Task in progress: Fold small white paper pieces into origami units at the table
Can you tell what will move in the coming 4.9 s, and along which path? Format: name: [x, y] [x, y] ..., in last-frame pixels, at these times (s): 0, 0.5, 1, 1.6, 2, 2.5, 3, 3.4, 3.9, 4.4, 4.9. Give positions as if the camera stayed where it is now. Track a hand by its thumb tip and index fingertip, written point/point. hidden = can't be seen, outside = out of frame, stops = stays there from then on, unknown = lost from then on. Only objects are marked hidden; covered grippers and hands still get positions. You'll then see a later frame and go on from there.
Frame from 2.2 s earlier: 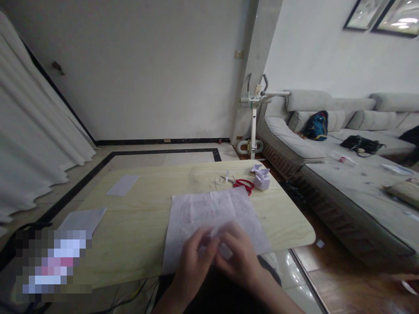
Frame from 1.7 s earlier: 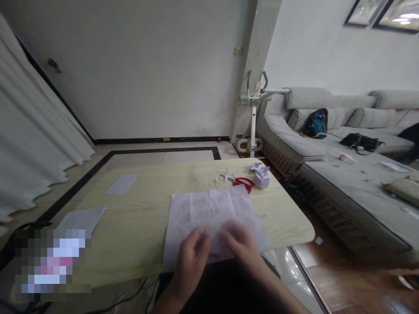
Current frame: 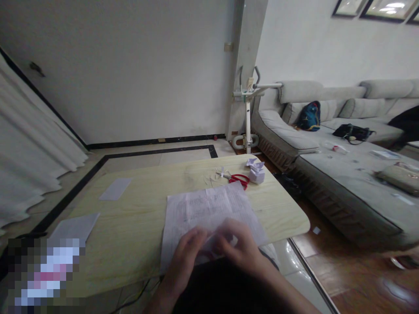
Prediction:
left hand: [205, 229]/[211, 235] [213, 233]/[216, 234] [213, 232]/[218, 233] [213, 235]/[219, 242] [215, 237]/[221, 244] [216, 239]/[221, 246] [217, 240]/[218, 258] [216, 242]/[218, 259] [216, 241]/[220, 256] [216, 241]/[220, 253] [215, 238]/[219, 253]
right hand: [219, 237]/[219, 246] [217, 230]/[218, 240] [217, 229]/[217, 239] [216, 228]/[220, 236] [218, 231]/[219, 236] [221, 235]/[220, 241] [222, 235]/[221, 241] [222, 234]/[222, 243] [221, 235]/[221, 243] [216, 235]/[217, 241] [214, 235]/[216, 240]

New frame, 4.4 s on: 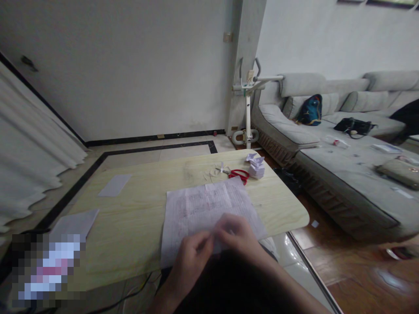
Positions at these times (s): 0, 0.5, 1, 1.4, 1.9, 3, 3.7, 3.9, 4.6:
left hand: [215, 236]/[220, 247] [214, 233]/[218, 247] [214, 233]/[218, 246] [214, 233]/[219, 246] [213, 233]/[222, 235] [213, 232]/[219, 241] [213, 233]/[217, 242] [212, 233]/[216, 249] [210, 235]/[216, 236]
right hand: [215, 230]/[216, 236] [213, 230]/[215, 234] [215, 227]/[218, 234] [214, 228]/[215, 232] [215, 229]/[218, 235] [214, 228]/[218, 233] [219, 222]/[224, 234] [217, 223]/[221, 232] [213, 229]/[215, 235]

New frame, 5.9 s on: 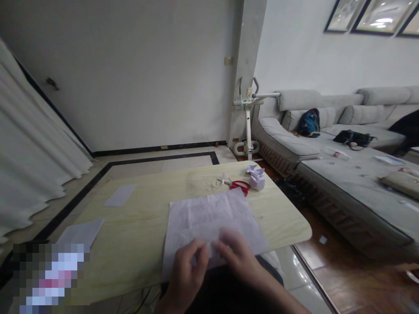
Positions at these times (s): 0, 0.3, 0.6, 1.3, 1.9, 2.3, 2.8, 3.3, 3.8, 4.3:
small folded white paper: [213, 251] [210, 248] [214, 258] [213, 261] [214, 264] [215, 265] [215, 248] [216, 244] stops
left hand: [208, 247]/[210, 258] [205, 250]/[206, 259] [203, 257]/[206, 257] [204, 256]/[206, 260] [209, 255]/[211, 270] [214, 257]/[215, 252] [210, 240]/[210, 242] [214, 242]/[214, 244] [215, 243]/[214, 236] [214, 243]/[214, 242]
right hand: [215, 242]/[217, 251] [214, 245]/[218, 257] [218, 251]/[221, 262] [213, 254]/[220, 261] [216, 255]/[220, 268] [216, 254]/[216, 270] [217, 237]/[223, 249] [219, 234]/[216, 237] [216, 236]/[216, 236] [214, 236]/[219, 239]

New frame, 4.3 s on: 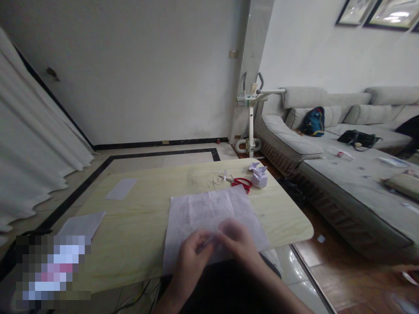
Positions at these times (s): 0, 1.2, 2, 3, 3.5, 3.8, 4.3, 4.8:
small folded white paper: [214, 239] [211, 248] [212, 244] [210, 248] [216, 243] [215, 243] [211, 247] [213, 243]
left hand: [215, 239]/[215, 238] [217, 245]/[219, 257] [202, 232]/[204, 237] [203, 232]/[204, 241] [213, 238]/[214, 250] [218, 240]/[219, 252] [216, 245]/[216, 260] [214, 247]/[211, 241]
right hand: [215, 232]/[220, 236] [218, 238]/[220, 251] [212, 244]/[216, 246] [212, 240]/[215, 244] [216, 234]/[217, 237] [218, 232]/[220, 240] [217, 242]/[220, 247] [221, 236]/[225, 245]

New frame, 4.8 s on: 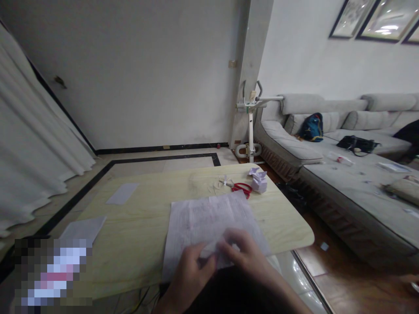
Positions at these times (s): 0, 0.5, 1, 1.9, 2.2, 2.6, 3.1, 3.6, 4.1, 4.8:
left hand: [214, 253]/[211, 246] [212, 252]/[214, 257] [206, 246]/[206, 246] [211, 245]/[210, 248] [212, 245]/[211, 251] [211, 244]/[211, 249] [210, 239]/[209, 255] [209, 242]/[207, 248] [207, 239]/[206, 254] [213, 247]/[206, 262]
right hand: [221, 242]/[226, 251] [216, 249]/[219, 261] [215, 251]/[223, 263] [216, 247]/[219, 259] [216, 245]/[219, 258] [213, 250]/[217, 264] [213, 249]/[222, 262] [215, 247]/[216, 257] [213, 247]/[211, 258] [215, 241]/[223, 253]

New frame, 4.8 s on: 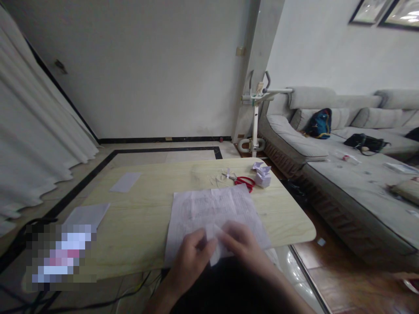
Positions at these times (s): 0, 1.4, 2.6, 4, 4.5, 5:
left hand: [215, 238]/[207, 251] [212, 233]/[203, 249] [220, 241]/[214, 255] [212, 234]/[207, 245] [204, 225]/[208, 234] [209, 231]/[210, 234]
right hand: [217, 232]/[224, 244] [219, 235]/[229, 248] [221, 234]/[233, 250] [221, 235]/[230, 247] stops

